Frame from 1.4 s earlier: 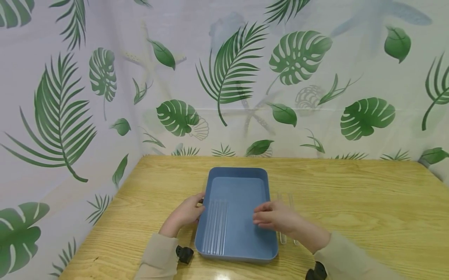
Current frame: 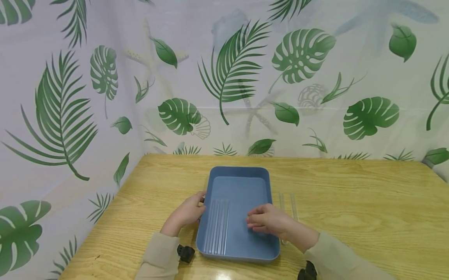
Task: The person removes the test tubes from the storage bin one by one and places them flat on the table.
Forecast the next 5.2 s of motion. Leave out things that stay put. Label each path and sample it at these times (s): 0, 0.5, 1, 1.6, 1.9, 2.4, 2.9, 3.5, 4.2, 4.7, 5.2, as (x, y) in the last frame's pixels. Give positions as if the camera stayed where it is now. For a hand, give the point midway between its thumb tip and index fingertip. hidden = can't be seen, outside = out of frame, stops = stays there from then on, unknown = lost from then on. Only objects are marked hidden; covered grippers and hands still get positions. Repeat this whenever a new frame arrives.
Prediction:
clear glass test tube: (225, 227) (225, 227) (225, 227) (225, 227) (225, 227) (224, 226) (223, 225) (224, 225) (226, 222) (227, 217) (230, 217)
right hand: (253, 210) (249, 211) (243, 214) (233, 215) (233, 214) (230, 215) (228, 216) (229, 215) (230, 212) (232, 205) (235, 205)

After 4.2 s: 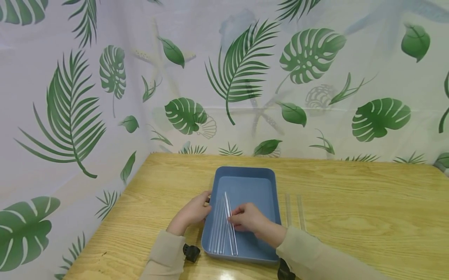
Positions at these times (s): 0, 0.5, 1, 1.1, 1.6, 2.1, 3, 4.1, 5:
clear glass test tube: (231, 222) (233, 218) (235, 218) (236, 218) (241, 217) (248, 216) (263, 215) (277, 215) (287, 217)
right hand: (235, 212) (237, 206) (240, 205) (241, 205) (245, 205) (252, 203) (266, 202) (279, 204) (288, 204)

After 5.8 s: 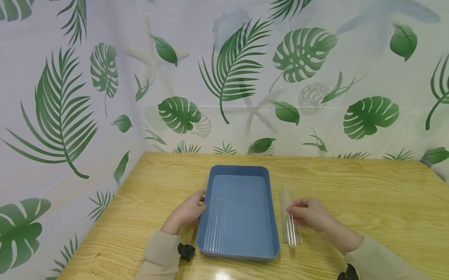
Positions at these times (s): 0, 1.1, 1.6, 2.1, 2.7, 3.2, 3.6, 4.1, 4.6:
clear glass test tube: (289, 215) (296, 216) (299, 217) (303, 217) (306, 217) (307, 216) stops
right hand: (289, 203) (296, 204) (298, 203) (302, 203) (305, 203) (307, 204) stops

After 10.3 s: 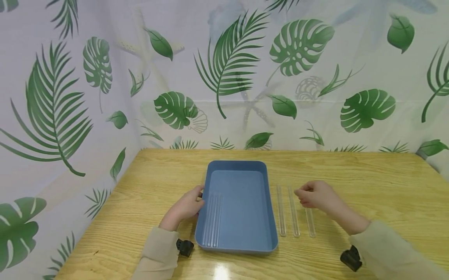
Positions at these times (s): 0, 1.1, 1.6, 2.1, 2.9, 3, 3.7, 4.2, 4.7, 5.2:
right hand: (297, 189) (265, 191) (261, 195) (258, 198) (249, 201) (247, 201) (236, 204) (229, 208) (228, 209) (226, 209)

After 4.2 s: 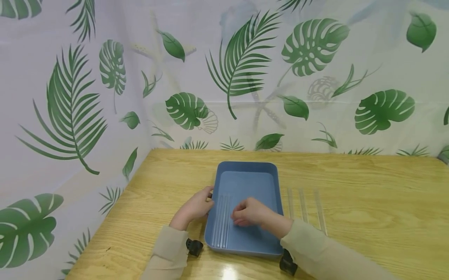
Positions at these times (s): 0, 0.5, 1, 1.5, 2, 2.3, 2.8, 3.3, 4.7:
clear glass test tube: (227, 221) (227, 221) (227, 221) (227, 221) (226, 220) (226, 220) (226, 220) (228, 210) (263, 204)
right hand: (239, 209) (237, 210) (235, 211) (234, 211) (232, 211) (232, 211) (232, 209) (234, 200) (266, 196)

